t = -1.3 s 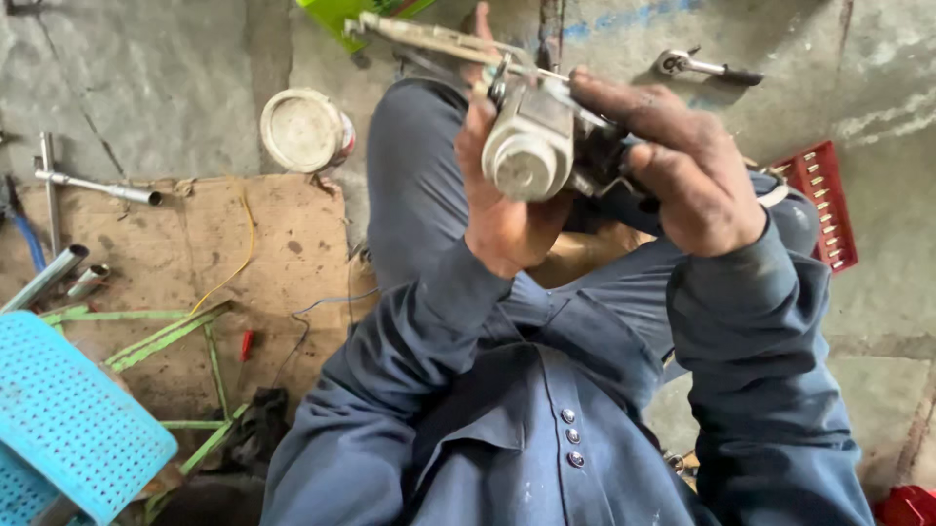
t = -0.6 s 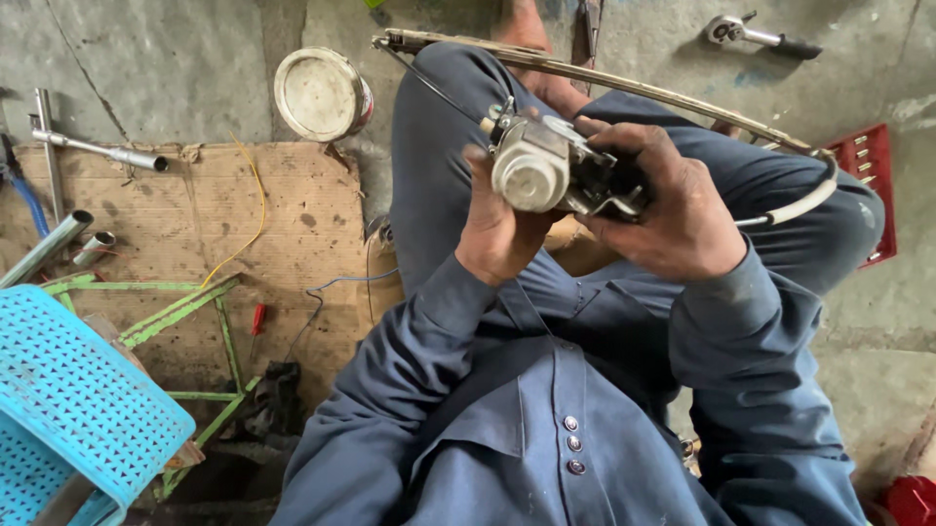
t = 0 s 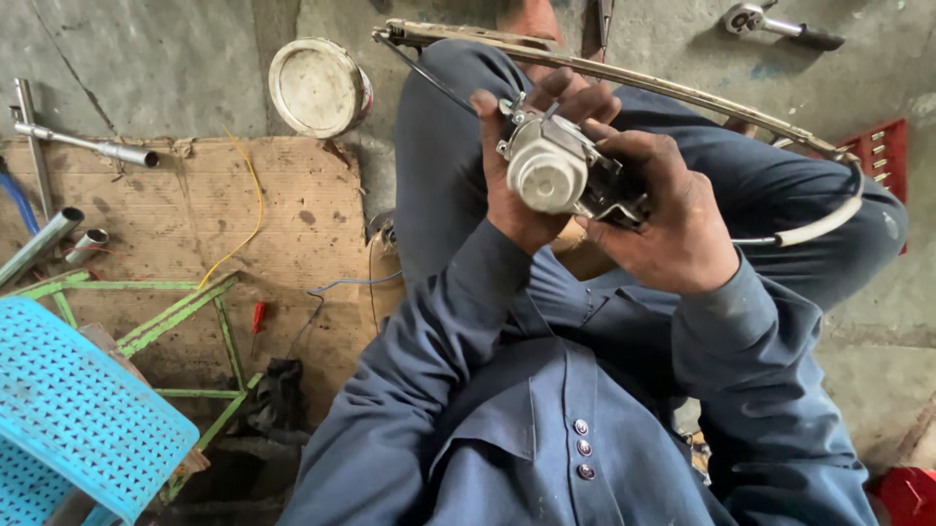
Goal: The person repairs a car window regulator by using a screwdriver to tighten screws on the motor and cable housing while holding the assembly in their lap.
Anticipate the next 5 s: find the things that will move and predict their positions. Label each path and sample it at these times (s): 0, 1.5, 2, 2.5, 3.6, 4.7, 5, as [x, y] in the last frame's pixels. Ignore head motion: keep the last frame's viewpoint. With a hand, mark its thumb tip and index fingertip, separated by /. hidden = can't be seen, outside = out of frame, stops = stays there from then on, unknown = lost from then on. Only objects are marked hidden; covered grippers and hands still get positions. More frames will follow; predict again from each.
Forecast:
car window regulator with silver motor: [565, 164] [561, 158] [556, 150] [563, 158] [575, 165] [592, 132] [588, 134]
green-handled screwdriver: hidden [765, 27] [908, 276] [691, 307] [689, 270] [730, 251] [719, 247]
left hand: [468, 101]/[569, 80] [500, 98]/[582, 121] [497, 86]/[573, 115] [498, 92]/[579, 118] [484, 101]/[565, 117] [508, 91]/[572, 81] [508, 83]/[562, 83]
right hand: [585, 223]/[613, 146] outside/[735, 2] [807, 254]/[825, 248] [694, 329]/[755, 331] [704, 315]/[697, 236] [743, 273]/[725, 211] [737, 271]/[720, 214]

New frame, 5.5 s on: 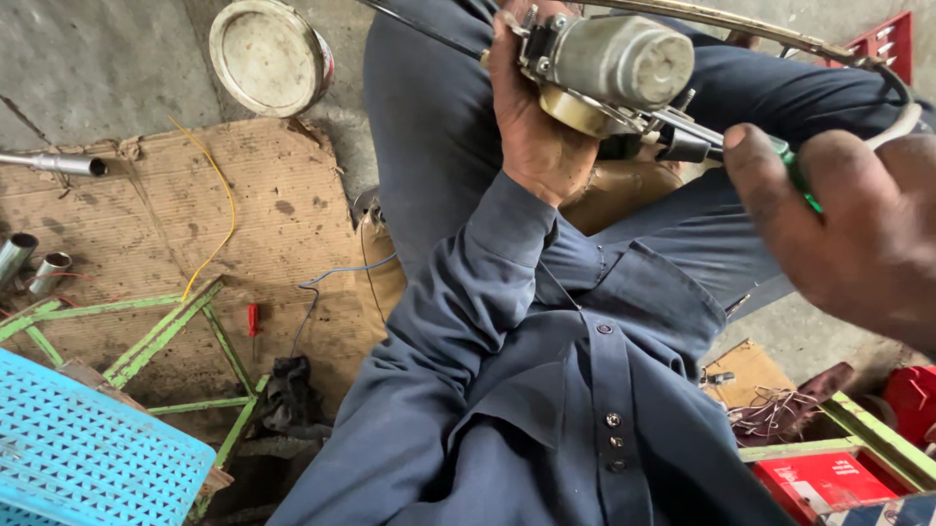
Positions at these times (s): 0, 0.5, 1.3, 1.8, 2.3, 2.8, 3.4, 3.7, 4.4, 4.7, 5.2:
car window regulator with silver motor: [605, 70] [609, 93] [591, 110] [600, 103] [589, 107] [582, 95] [571, 98] [565, 115] [594, 102] [616, 76] [615, 92]
green-handled screwdriver: [778, 158] [745, 185] [713, 181] [688, 176] [729, 209] [708, 132] [703, 182] [628, 199] [716, 178] [736, 167] [727, 170]
left hand: [497, 35]/[561, 14] [505, 43]/[563, 33] [493, 43]/[584, 51] [489, 47]/[567, 57] [488, 42]/[577, 38] [482, 42]/[575, 29] [482, 47]/[580, 15] [490, 39]/[591, 19] [486, 40]/[568, 38] [498, 36]/[546, 27] [496, 47]/[571, 38]
right hand: [786, 186]/[751, 132] [742, 205]/[736, 164] [792, 249]/[752, 141] [741, 207]/[729, 117] [747, 260]/[790, 224] [903, 230]/[805, 246] [857, 357]/[802, 259] [591, 341]/[615, 317] [748, 221]/[752, 164] [750, 170]/[741, 145] [734, 216]/[727, 138]

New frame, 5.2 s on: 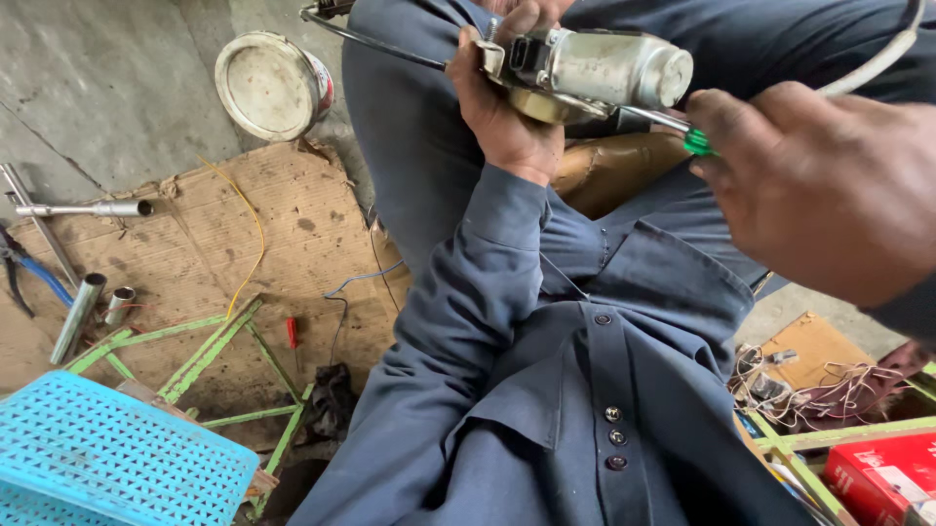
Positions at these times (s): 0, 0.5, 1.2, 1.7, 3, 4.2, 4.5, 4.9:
car window regulator with silver motor: [585, 70] [583, 92] [570, 101] [562, 87] [558, 103] [567, 83] stops
green-handled screwdriver: [698, 140] [720, 151] [732, 154] [722, 143] [670, 181] [665, 159] [691, 124] [686, 122]
left hand: [457, 45]/[529, 23] [470, 47]/[544, 18] [467, 44]/[534, 45] [467, 48]/[536, 40] [459, 55]/[529, 45] [469, 51]/[511, 35] [466, 57]/[501, 31] [462, 59]/[498, 33]
right hand: [710, 189]/[694, 106] [726, 172]/[710, 120] [736, 174]/[726, 112] [719, 159]/[708, 96] [659, 203]/[653, 165] [673, 183]/[659, 122] [690, 161]/[663, 102] [668, 155]/[647, 96]

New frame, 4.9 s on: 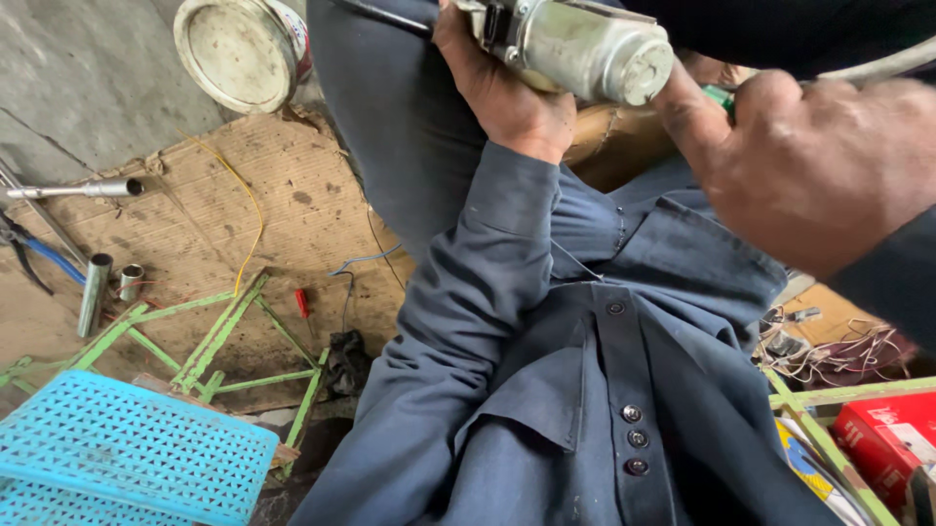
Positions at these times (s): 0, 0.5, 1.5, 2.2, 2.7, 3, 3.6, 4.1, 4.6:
car window regulator with silver motor: [567, 44] [573, 44] [558, 66] [562, 77] [588, 58] [597, 86] [595, 72] [580, 83] [563, 94]
green-handled screwdriver: [717, 99] [714, 100] [761, 145] [726, 204] [722, 140] [713, 192] [707, 205] [697, 198] [656, 208]
left hand: [443, 18]/outside [444, 22]/outside [440, 20]/outside [445, 24]/outside [453, 31]/[513, 3] [471, 23]/[560, 22] [470, 21]/[525, 15] [461, 21]/[536, 12] [453, 20]/[523, 1]
right hand: [693, 141]/[669, 66] [698, 162]/[682, 81] [803, 235]/[826, 154] [730, 291]/[805, 241] [727, 171]/[778, 122] [664, 170]/[699, 132] [706, 272]/[751, 247] [712, 258]/[753, 229] [647, 255]/[681, 238]

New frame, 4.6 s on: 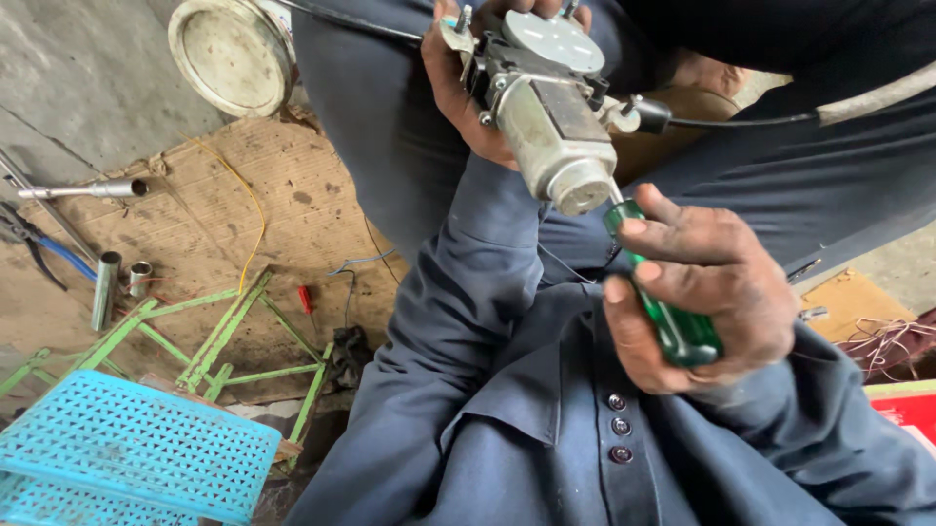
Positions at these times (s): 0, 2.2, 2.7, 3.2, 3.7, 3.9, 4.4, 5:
car window regulator with silver motor: [544, 102] hidden hidden [558, 50] [567, 72] [562, 72] [552, 54] [559, 115]
green-handled screwdriver: [629, 228] [666, 180] [695, 158] [763, 144] [764, 164] [773, 146] [806, 153] [778, 229]
right hand: [621, 275]/[651, 262] [667, 212]/[651, 150] [689, 195]/[676, 146] [744, 178]/[716, 97] [793, 216]/[779, 85] [791, 187]/[777, 88] [826, 181]/[822, 111] [831, 272]/[809, 189]

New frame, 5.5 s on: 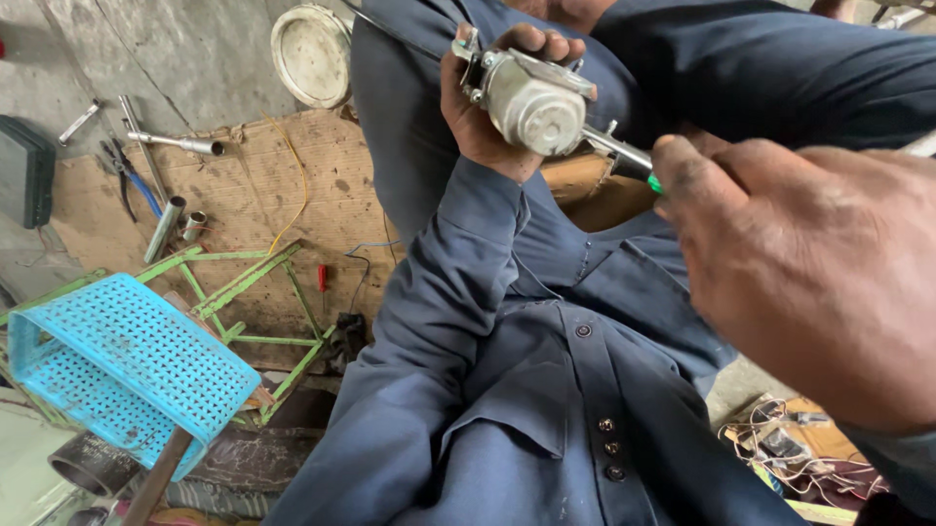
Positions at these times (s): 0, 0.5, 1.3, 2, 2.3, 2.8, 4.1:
car window regulator with silver motor: [532, 99] [530, 89] [586, 59] [589, 60] [589, 58] [590, 64] [562, 94]
green-handled screwdriver: [657, 178] [679, 137] [625, 117] [652, 114] [648, 117] [712, 141] hidden
left hand: [453, 41]/[532, 43] [447, 40]/[527, 39] [474, 39]/[507, 25] [476, 38]/[513, 21] [475, 37]/[515, 16] [477, 37]/[516, 20] [471, 40]/[525, 28]
right hand: [672, 219]/[651, 133] [742, 216]/[645, 121] [681, 169]/[715, 137] [660, 144]/[664, 84] [667, 158]/[665, 88] [718, 170]/[680, 98] [624, 206]/[609, 152]

